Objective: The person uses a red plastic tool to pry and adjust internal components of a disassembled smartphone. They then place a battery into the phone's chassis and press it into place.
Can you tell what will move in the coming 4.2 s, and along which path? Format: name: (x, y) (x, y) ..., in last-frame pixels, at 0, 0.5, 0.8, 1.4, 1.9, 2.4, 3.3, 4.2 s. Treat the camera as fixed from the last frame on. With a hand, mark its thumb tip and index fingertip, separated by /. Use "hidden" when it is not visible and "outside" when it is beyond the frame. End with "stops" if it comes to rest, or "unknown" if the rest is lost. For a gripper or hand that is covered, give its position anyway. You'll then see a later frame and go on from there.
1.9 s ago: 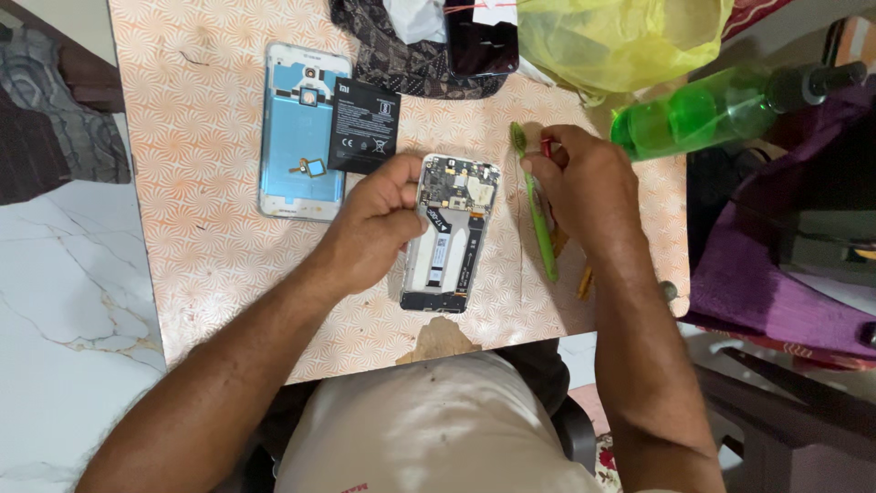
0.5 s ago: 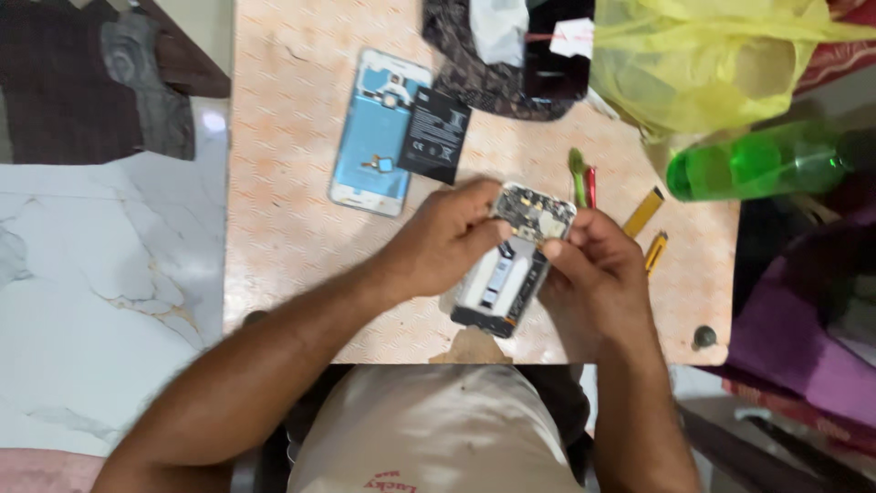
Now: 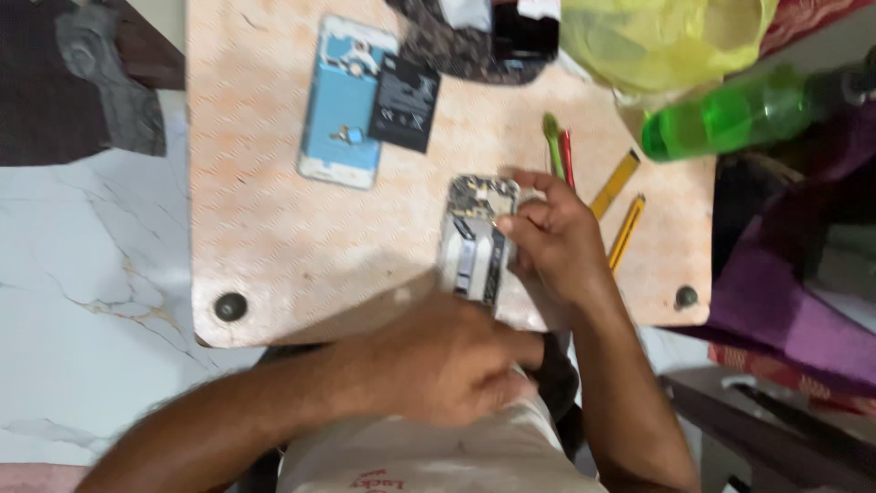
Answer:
opened smartphone chassis: (478, 244) (510, 259) (517, 267) (502, 264) (502, 266) (519, 268) (529, 267) (537, 260)
left hand: (517, 391)/(519, 363) (478, 307)/(472, 295) (474, 292)/(461, 256) (471, 284)/(461, 258) (491, 297)/(485, 282) (484, 287)/(477, 270) (473, 288)/(468, 270) (476, 308)/(471, 286)
right hand: (503, 225)/(509, 183) (504, 194)/(520, 159) (506, 195)/(522, 164) (497, 196)/(507, 168) (496, 196)/(507, 164) (499, 201)/(513, 165) (493, 202)/(505, 166) (505, 181)/(523, 159)

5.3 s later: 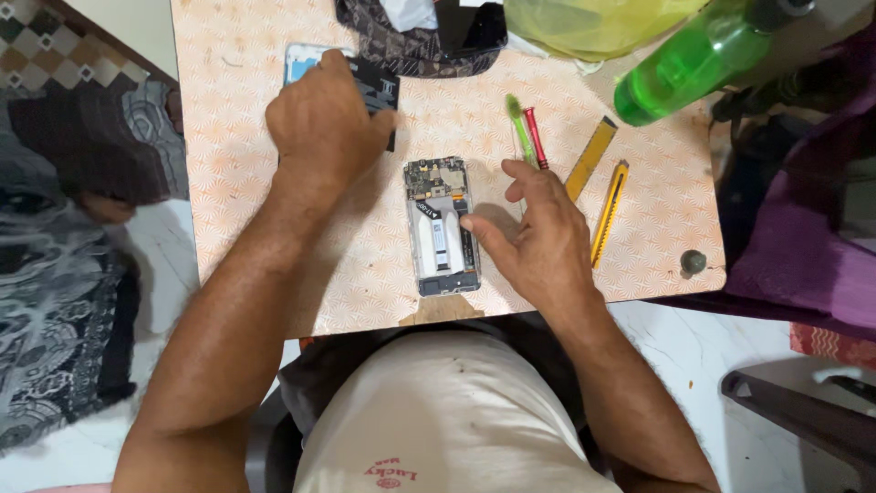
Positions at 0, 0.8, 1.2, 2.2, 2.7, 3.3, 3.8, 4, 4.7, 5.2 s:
opened smartphone chassis: (442, 226) (442, 226) (434, 217) (454, 214) (451, 212) (443, 189) (442, 171) (441, 162) (449, 164) (451, 174)
black phone battery: (376, 99) (479, 214) (492, 224) (495, 166) (550, 137) (482, 244) (467, 235) stops
left hand: (394, 114)/(337, 81) (432, 260)/(410, 206) (442, 319)/(423, 228) (441, 308)/(444, 232) (431, 231)/(443, 191) (429, 199)/(455, 179) (433, 193)/(469, 180) (432, 201)/(470, 180) (451, 231)/(476, 189) (447, 226)/(476, 195)
right hand: (466, 228)/(508, 168) (494, 215)/(495, 210) (503, 214)/(486, 190) (512, 151)/(493, 152) (572, 143)/(552, 144) (509, 247)/(520, 218) (485, 241)/(488, 203) (486, 237)/(495, 194) (488, 241)/(500, 196) (483, 241)/(491, 197)

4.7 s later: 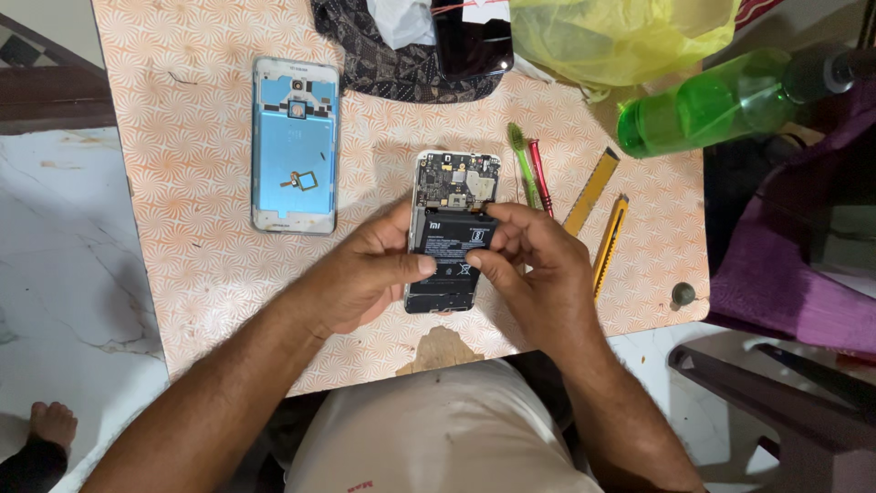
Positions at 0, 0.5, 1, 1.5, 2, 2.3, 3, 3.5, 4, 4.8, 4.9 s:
opened smartphone chassis: (452, 230) (451, 234) (445, 227) (449, 233) (443, 239) (446, 242) (447, 246) (449, 246) (448, 247) (428, 256) (426, 256)
black phone battery: (449, 249) (447, 254) (446, 252) (443, 256) (438, 264) (439, 268) (439, 269) (439, 269) (440, 270) (425, 282) (424, 284)
left hand: (436, 264)/(462, 207) (431, 257)/(462, 215) (428, 246)/(447, 211) (446, 251)/(451, 214) (439, 245)/(443, 217) (439, 252)/(431, 235) (441, 258)/(421, 247) (441, 259)/(421, 246) (442, 262)/(429, 235) (436, 239)/(413, 198) (437, 237)/(416, 196)
right hand: (473, 262)/(488, 213) (468, 263)/(479, 217) (471, 262)/(485, 217) (472, 255)/(481, 238) (489, 229)/(480, 226) (486, 217)/(472, 216) (473, 236)/(464, 215) (472, 238)/(464, 217) (471, 242)/(466, 222) (456, 264)/(450, 244) (453, 262)/(449, 242)

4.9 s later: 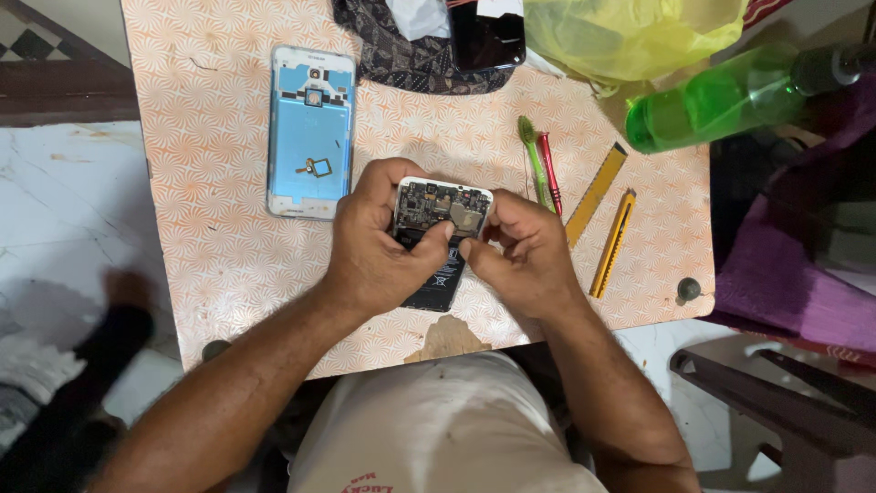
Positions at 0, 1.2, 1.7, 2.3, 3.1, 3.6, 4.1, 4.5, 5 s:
left hand: (448, 223)/(427, 181) (428, 228)/(424, 188) (441, 237)/(423, 182) (440, 238)/(423, 185) (428, 238)/(429, 183) (444, 234)/(426, 192) (442, 237)/(425, 187) (440, 235)/(431, 152) (440, 221)/(441, 177)
right hand: (463, 249)/(459, 229) (460, 237)/(461, 233) (462, 254)/(462, 235) (457, 258)/(449, 222) (456, 259)/(456, 229) (456, 260)/(450, 220) (458, 244)/(448, 227) (467, 237)/(460, 225) (462, 227)/(467, 217)

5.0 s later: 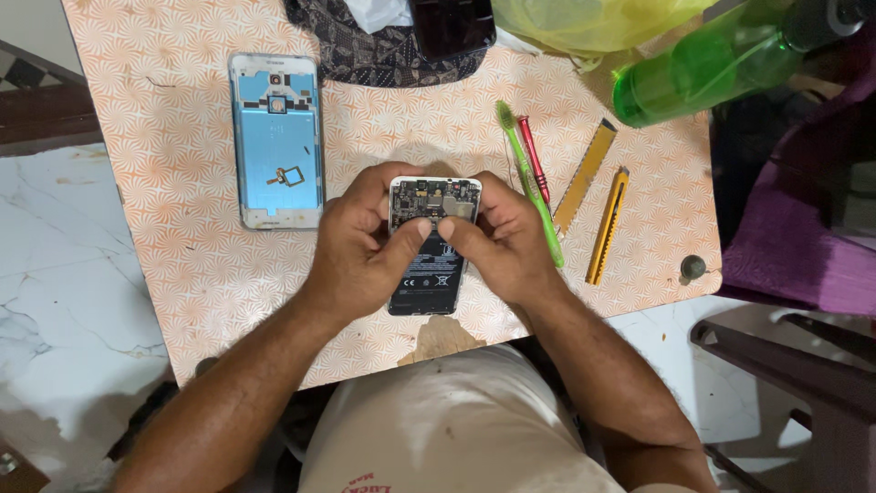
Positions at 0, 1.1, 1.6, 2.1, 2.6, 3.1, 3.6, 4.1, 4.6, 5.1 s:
opened smartphone chassis: (430, 244) (443, 236) (447, 233) (424, 197) (430, 202) (424, 191) (430, 201) (429, 202) (436, 209) (441, 224)
black phone battery: (428, 268) (439, 262) (443, 259) (430, 222) (436, 226) (428, 217) (434, 226) (434, 227) (437, 235) (437, 246)
left hand: (423, 223)/(420, 178) (435, 228)/(439, 181) (438, 251)/(442, 167) (425, 224)/(406, 155) (422, 227)/(413, 166) (417, 217)/(405, 163) (425, 218)/(412, 174) (425, 214)/(417, 174) (430, 221)/(424, 181) (428, 214)/(427, 179)
right hand: (447, 227)/(452, 216) (457, 217)/(466, 210) (459, 217)/(465, 201) (434, 237)/(439, 199) (450, 214)/(444, 196) (441, 230)/(438, 189) (455, 217)/(448, 207) (451, 220)/(453, 215) (469, 204)/(458, 197) (463, 218)/(445, 194)

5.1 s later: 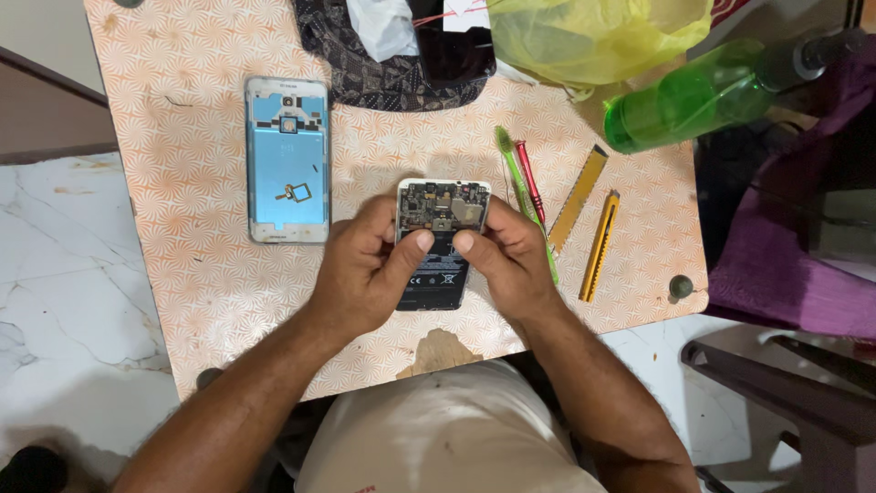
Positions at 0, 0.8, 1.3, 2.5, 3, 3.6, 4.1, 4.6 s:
opened smartphone chassis: (438, 244) (435, 246) (438, 246) (430, 251) (438, 254) (446, 263) stops
black phone battery: (434, 266) (432, 272) (431, 271) (424, 276) (432, 278) (439, 287) stops
left hand: (426, 234)/(425, 200) (417, 233)/(421, 211) (388, 203)/(379, 191) (384, 240)/(409, 213) (394, 244)/(417, 222) (404, 251)/(425, 228) stops
right hand: (460, 238)/(442, 215) (456, 251)/(444, 212) (453, 250)/(445, 208) (453, 259)/(451, 220) (461, 265)/(460, 223) (464, 279)/(467, 228) stops

